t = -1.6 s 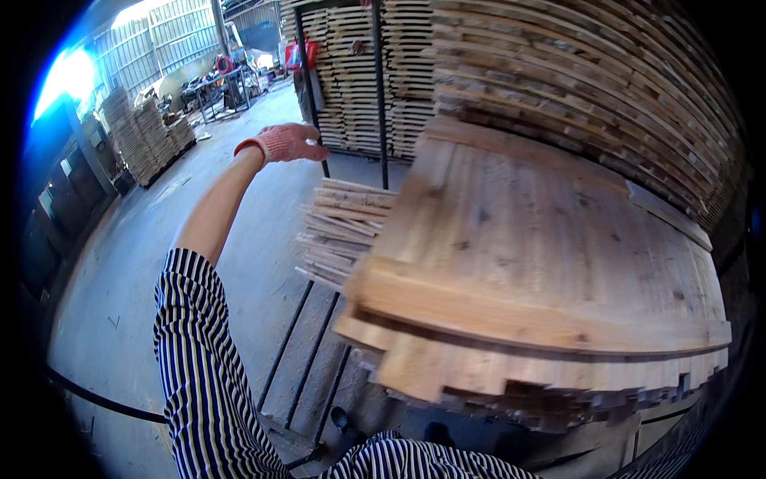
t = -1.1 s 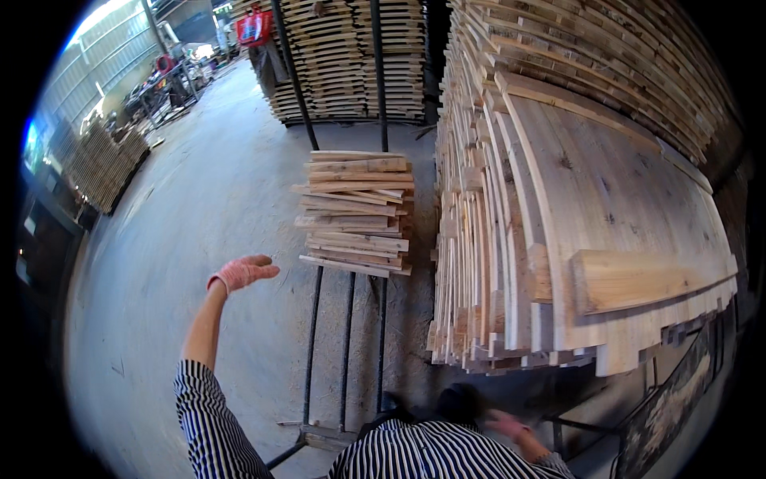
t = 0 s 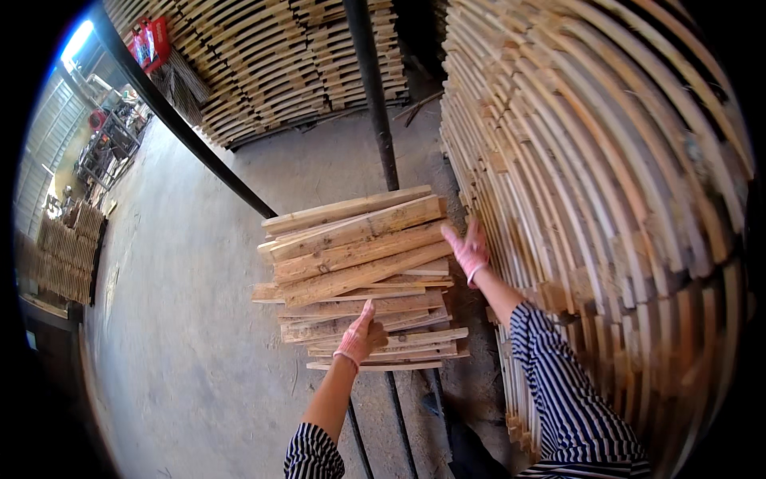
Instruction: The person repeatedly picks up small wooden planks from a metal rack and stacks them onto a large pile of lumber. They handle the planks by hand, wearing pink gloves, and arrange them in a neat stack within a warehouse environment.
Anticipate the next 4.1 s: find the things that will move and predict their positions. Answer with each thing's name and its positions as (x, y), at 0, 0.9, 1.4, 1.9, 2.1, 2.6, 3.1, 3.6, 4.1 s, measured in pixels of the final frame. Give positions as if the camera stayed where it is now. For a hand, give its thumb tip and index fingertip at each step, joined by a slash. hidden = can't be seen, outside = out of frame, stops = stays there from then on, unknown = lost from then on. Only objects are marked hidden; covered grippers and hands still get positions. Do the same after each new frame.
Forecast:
bundle of short wooden planks: (363, 249) (349, 284) (382, 335) (411, 390) (399, 444) hidden hidden hidden hidden
left hand: (364, 308)/(377, 321) (346, 323)/(370, 313) (380, 369)/(388, 369) (406, 418)/(410, 405) (394, 461)/(399, 442) unknown
right hand: (437, 231)/(469, 216) (400, 339)/(421, 298) (428, 368)/(425, 358) (448, 398)/(441, 385) (441, 430)/(426, 417) unknown

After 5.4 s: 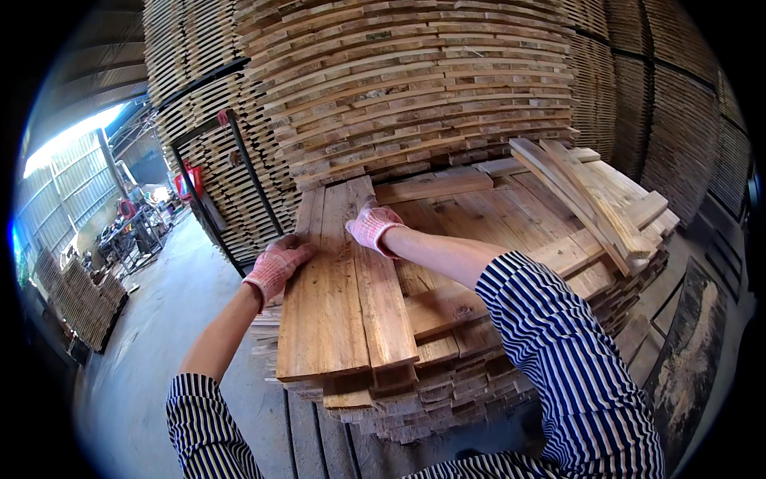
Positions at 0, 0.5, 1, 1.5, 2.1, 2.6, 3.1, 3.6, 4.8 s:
short wooden plank: (572, 204) (572, 204) (563, 198) (505, 233) (409, 269) (409, 269) (409, 269) (409, 269) hidden
short wooden plank: hidden hidden hidden (558, 179) (577, 201) (444, 247) (444, 247) (444, 247) hidden
short wooden plank: hidden hidden hidden hidden hidden (565, 195) (503, 239) (483, 239) hidden
left hand: (311, 251)/(302, 244) (307, 250)/(295, 243) (294, 263)/(287, 256) (309, 245)/(310, 266) (307, 244)/(305, 264) (305, 246)/(302, 264) (302, 248)/(305, 263) (275, 254)/(286, 279) (274, 342)/(276, 349)
right hand: (360, 239)/(360, 230) (432, 190)/(428, 181) (521, 167)/(535, 163) (455, 202)/(470, 168) (550, 189)/(562, 173) (468, 214)/(477, 192) (465, 214)/(475, 193) (468, 206)/(466, 180) (314, 333)/(325, 328)

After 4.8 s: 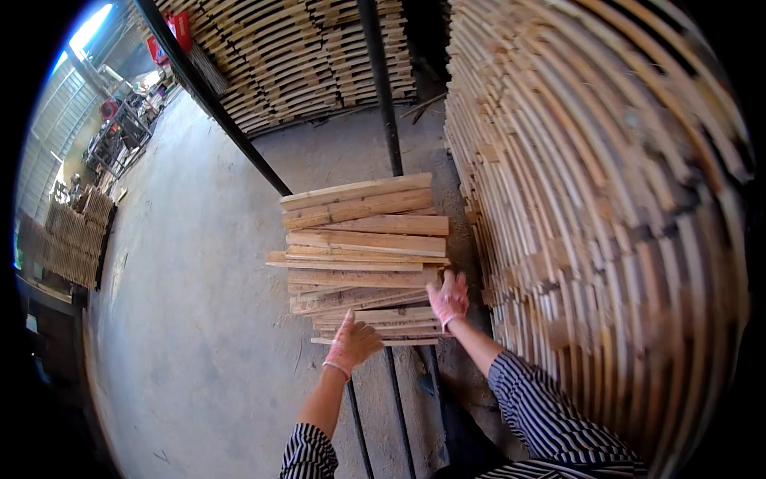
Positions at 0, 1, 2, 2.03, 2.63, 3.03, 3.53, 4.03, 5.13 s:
bundle of short wooden planks: (365, 266) (356, 284) (361, 432) (357, 439) hidden hidden hidden hidden hidden
left hand: (355, 312)/(361, 327) (358, 303)/(382, 296) (374, 441)/(366, 418) (367, 451)/(359, 425) unknown
right hand: (428, 286)/(445, 275) (380, 299)/(404, 276) (411, 438)/(395, 408) (410, 447)/(391, 414) outside unknown

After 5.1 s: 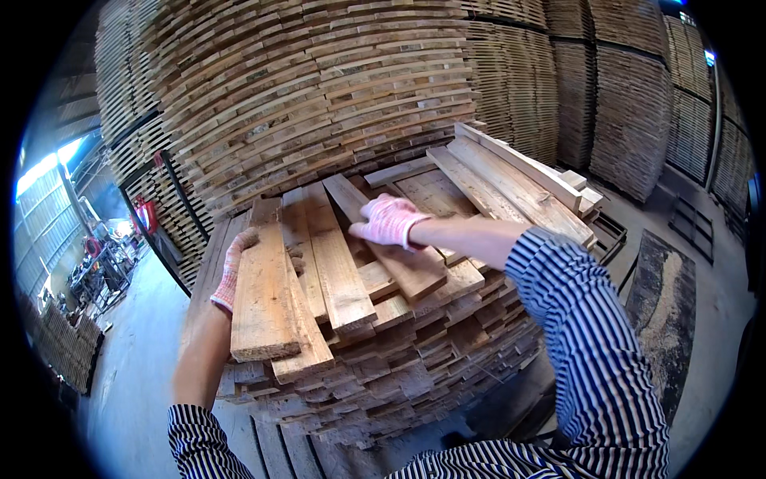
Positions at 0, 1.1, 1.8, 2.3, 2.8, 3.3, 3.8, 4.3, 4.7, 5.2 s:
bundle of short wooden planks: (269, 293) (267, 301) (266, 303) (259, 300) (263, 295) (257, 279) (428, 215) (439, 233) (488, 156) (501, 182)
left hand: (255, 228)/(290, 240) (255, 232)/(290, 244) (250, 235)/(290, 247) (245, 238)/(283, 248) (254, 237)/(287, 246) (250, 222)/(288, 238) (375, 148)/(391, 159) (410, 170)/(424, 178) (458, 146)/(454, 155) (470, 205)/(454, 177)
right hand: (355, 227)/(376, 214) (402, 208)/(401, 207) (494, 174)/(498, 152) (411, 182)/(426, 174) (458, 175)/(468, 171) (488, 180)/(497, 170) (383, 174)/(394, 169) (472, 185)/(472, 178) (471, 156)/(468, 137) (484, 169)/(486, 167)

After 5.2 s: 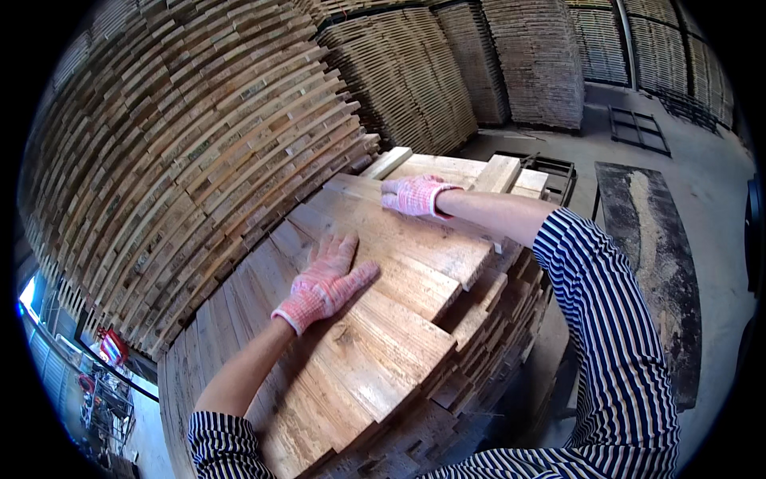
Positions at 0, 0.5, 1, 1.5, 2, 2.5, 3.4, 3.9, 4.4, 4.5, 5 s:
bundle of short wooden planks: (413, 206) (438, 172) hidden hidden hidden hidden hidden hidden hidden hidden hidden
narrow wooden slat: hidden hidden (373, 210) (205, 305) (201, 322) stops
pale wooden plank: hidden hidden hidden (386, 206) (386, 206) (365, 225) hidden hidden hidden hidden hidden
left hand: (376, 269)/(350, 233) (371, 263)/(351, 235) (358, 249)/(343, 234) (361, 444)/(321, 381) (346, 460)/(308, 395) (355, 454)/(318, 385) outside outside outside outside (296, 478)/(302, 475)
right hand: (385, 201)/(389, 194) (418, 172)/(427, 155) (357, 212)/(364, 179) (205, 323)/(189, 298) (266, 255)/(249, 229) (381, 203)/(385, 188) (497, 356)/(510, 330) outside (315, 453)/(330, 445) (310, 441)/(323, 431) (313, 450)/(322, 448)

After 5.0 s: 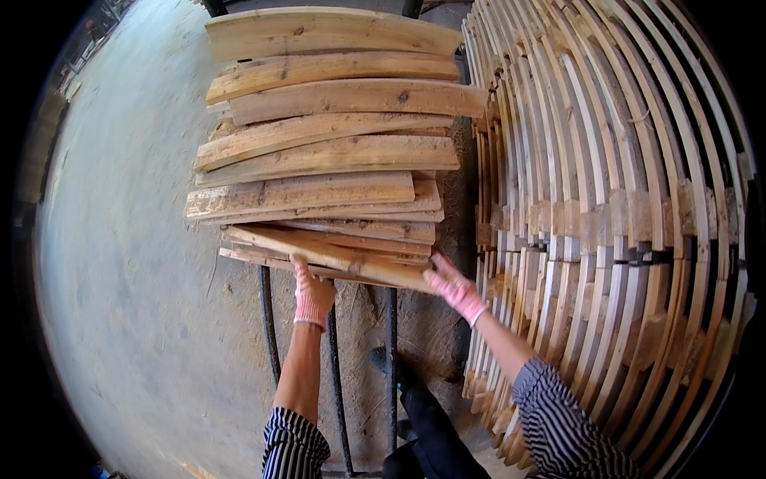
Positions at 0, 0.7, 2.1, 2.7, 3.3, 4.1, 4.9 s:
bundle of short wooden planks: (335, 256) (317, 297) outside hidden hidden hidden hidden
left hand: (307, 263)/(314, 253) (276, 301)/(285, 289) outside unknown
right hand: (436, 260)/(430, 252) (403, 323)/(399, 329) outside unknown

